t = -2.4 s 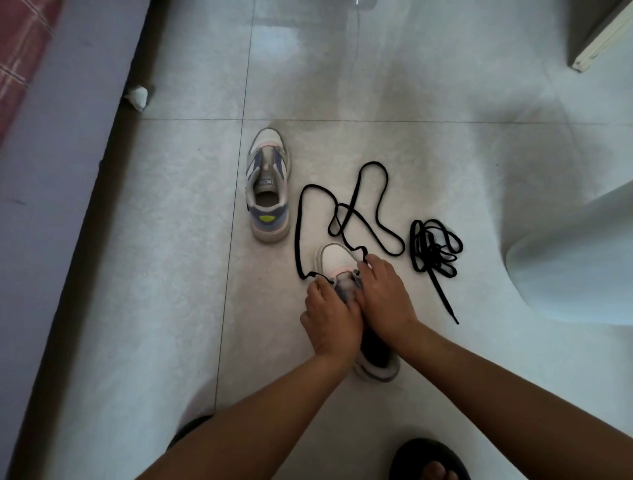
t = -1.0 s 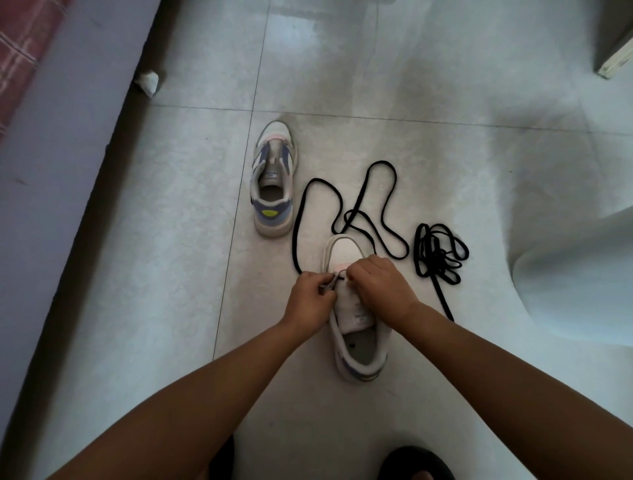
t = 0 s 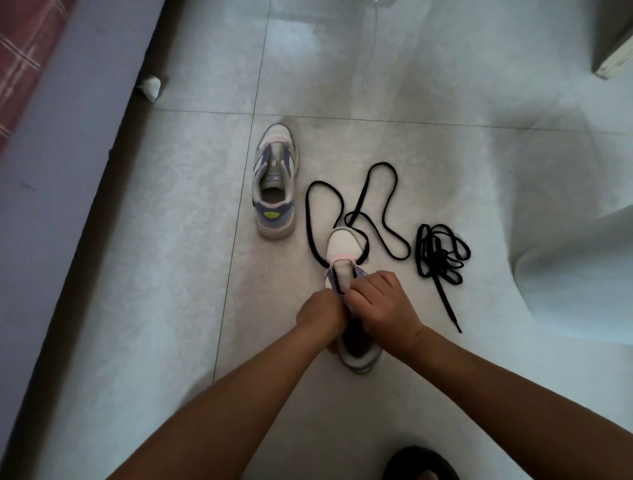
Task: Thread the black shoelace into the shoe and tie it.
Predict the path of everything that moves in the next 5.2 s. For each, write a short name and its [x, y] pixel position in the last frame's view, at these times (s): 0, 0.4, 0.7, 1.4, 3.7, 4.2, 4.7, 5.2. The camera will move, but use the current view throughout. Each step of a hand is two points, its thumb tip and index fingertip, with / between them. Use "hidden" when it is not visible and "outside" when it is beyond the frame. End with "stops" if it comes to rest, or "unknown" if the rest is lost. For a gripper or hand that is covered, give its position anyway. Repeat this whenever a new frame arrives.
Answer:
white and purple sneaker: [351, 299] [351, 306] [352, 304] [352, 304] [352, 304] [352, 304] [370, 326] [368, 313]
black shoelace: [356, 214] [357, 219] [356, 221] [356, 220] [354, 277] [359, 287] [378, 284] [381, 282]
left hand: [336, 317]/[333, 313] [341, 302]/[320, 270] [352, 285]/[354, 285] [355, 289]/[358, 286] [346, 288]/[359, 310] [337, 329]/[324, 314] [347, 288]/[346, 289] [361, 209]/[352, 204]
right hand: [353, 285]/[354, 296] [378, 298]/[377, 298] [364, 286]/[366, 284] [357, 274]/[355, 267] [391, 297]/[371, 293] [355, 269]/[348, 284] [363, 292]/[361, 305] [363, 299]/[363, 313]

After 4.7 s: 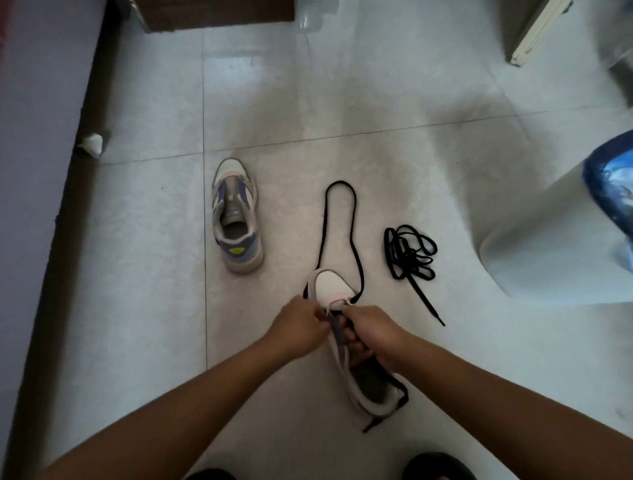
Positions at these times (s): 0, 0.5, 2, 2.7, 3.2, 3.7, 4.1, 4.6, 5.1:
white and purple sneaker: [354, 342] [350, 329] [356, 327] [335, 304] stops
black shoelace: [354, 299] [358, 294] [338, 316] [352, 335] [344, 297] [347, 315] [359, 335] [358, 347] [361, 342]
left hand: [325, 309]/[325, 309] [327, 226]/[318, 223] [327, 313]/[336, 273] [365, 337]/[371, 335] [343, 331]/[315, 305] [355, 304]/[321, 291] [367, 303]/[326, 287] [348, 311]/[315, 278] [309, 270]/[307, 261]
right hand: [342, 309]/[341, 323] [344, 316]/[345, 331] [376, 373]/[409, 413] [380, 316]/[371, 354] [340, 292]/[333, 304] [360, 321]/[353, 345] [386, 369]/[387, 411] [376, 338]/[404, 374] [325, 253]/[328, 254]

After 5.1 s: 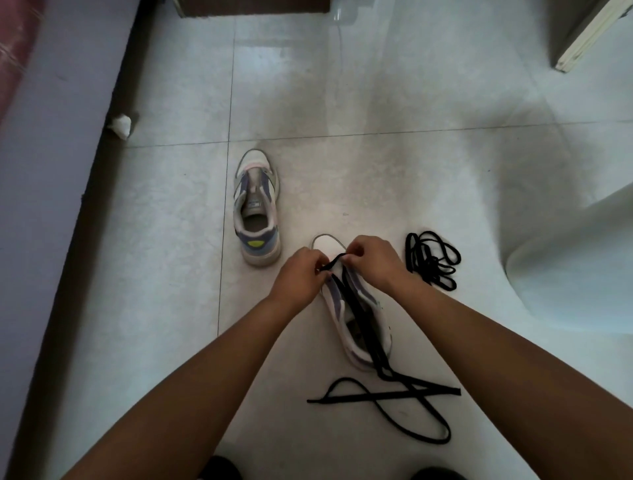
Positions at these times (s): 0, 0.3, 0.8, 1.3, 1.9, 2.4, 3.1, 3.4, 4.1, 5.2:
white and purple sneaker: [352, 302] [352, 302] [352, 302] [352, 302] [353, 302] [349, 300] [353, 305] [353, 305] [355, 307] [377, 332]
black shoelace: [374, 348] [374, 348] [373, 348] [372, 348] [369, 360] [370, 386] [365, 340] [383, 346] [370, 355] [386, 364]
left hand: [326, 269]/[325, 260] [325, 268]/[323, 266] [322, 259]/[328, 267] [320, 264]/[323, 267] [343, 288]/[334, 290] [352, 317]/[332, 302] [380, 348]/[373, 353] [347, 324]/[328, 293] [373, 321]/[338, 286] [336, 298]/[349, 313]
right hand: [344, 254]/[347, 255] [349, 257]/[348, 258] [349, 260]/[343, 263] [349, 263]/[349, 267] [352, 264]/[355, 271] [362, 270]/[357, 265] [359, 309]/[345, 337] [372, 310]/[361, 327] [371, 397]/[362, 361] [378, 378]/[380, 377]

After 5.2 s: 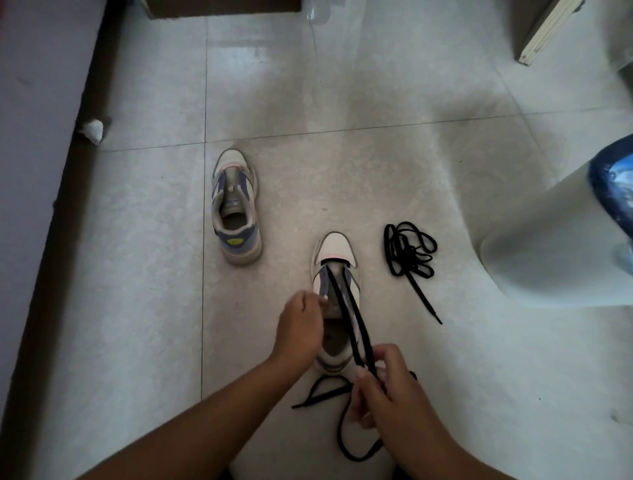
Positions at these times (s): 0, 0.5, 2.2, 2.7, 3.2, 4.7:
black shoelace: [364, 348] [339, 345] [375, 267] [374, 262] [367, 268] [309, 295]
left hand: [316, 290]/[330, 304] [341, 326]/[344, 352] [201, 159]/[207, 188] outside [248, 121]/[263, 158] [297, 297]/[290, 299]
right hand: [358, 362]/[358, 361] [363, 334]/[351, 343] [494, 192]/[495, 208] outside [541, 140]/[534, 150] [318, 301]/[325, 293]

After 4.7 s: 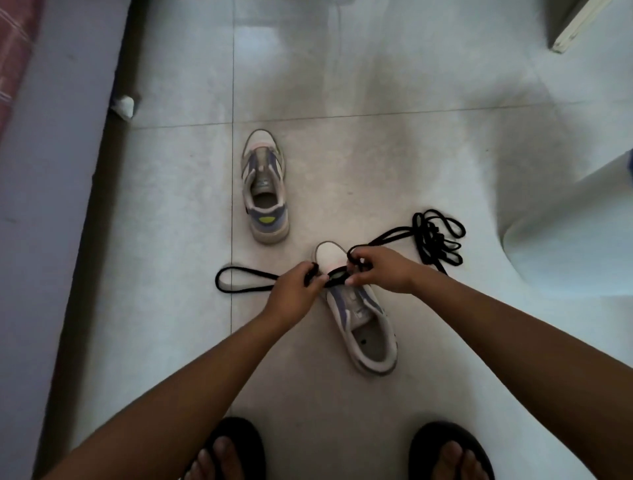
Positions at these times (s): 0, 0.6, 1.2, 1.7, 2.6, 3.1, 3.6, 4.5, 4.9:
black shoelace: [337, 274] [346, 268] [347, 266] [347, 266] [349, 266] [347, 267] [342, 266] stops
left hand: [326, 275]/[318, 278] [304, 272]/[314, 279] [321, 274]/[320, 273] [325, 275]/[322, 271] [338, 275]/[334, 275] [353, 289]/[344, 288] [333, 288]/[321, 271] [339, 279]/[324, 278] [343, 281]/[325, 276]
right hand: [346, 280]/[353, 272] [382, 247]/[382, 257] [385, 257]/[373, 270] [372, 272]/[376, 265] [365, 272]/[368, 270] [360, 280]/[361, 274] [367, 280]/[359, 266] [349, 280]/[346, 269] [353, 280]/[354, 275]

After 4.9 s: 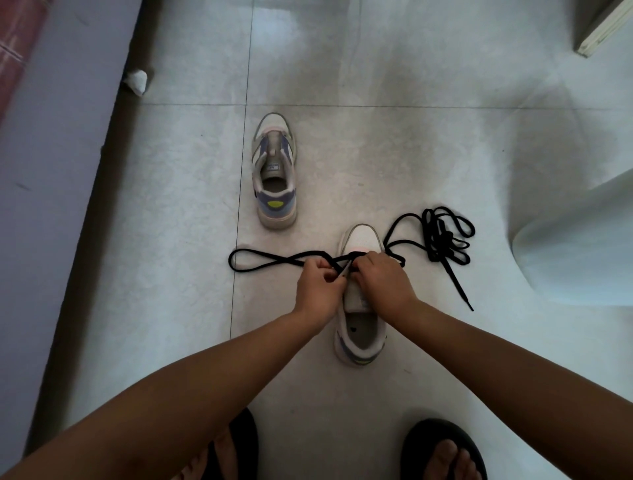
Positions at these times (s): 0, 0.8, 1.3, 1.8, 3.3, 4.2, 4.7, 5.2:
white and purple sneaker: [360, 296] [360, 287] [366, 292] [366, 292] [366, 292] [363, 248] [355, 251] [356, 248]
black shoelace: [346, 257] [354, 249] [368, 254] [366, 252] [360, 255] [368, 243] [356, 275] [342, 313]
left hand: [348, 271]/[331, 265] [343, 302]/[339, 296] [369, 267]/[366, 253] [368, 263]/[374, 259] [357, 275]/[369, 261] [363, 274]/[340, 239] [364, 267]/[336, 242] [336, 241]/[338, 255]
right hand: [358, 271]/[359, 266] [374, 263]/[368, 266] [377, 259]/[372, 261] [366, 258]/[366, 250] [427, 246]/[412, 231] [369, 246]/[362, 262] unknown

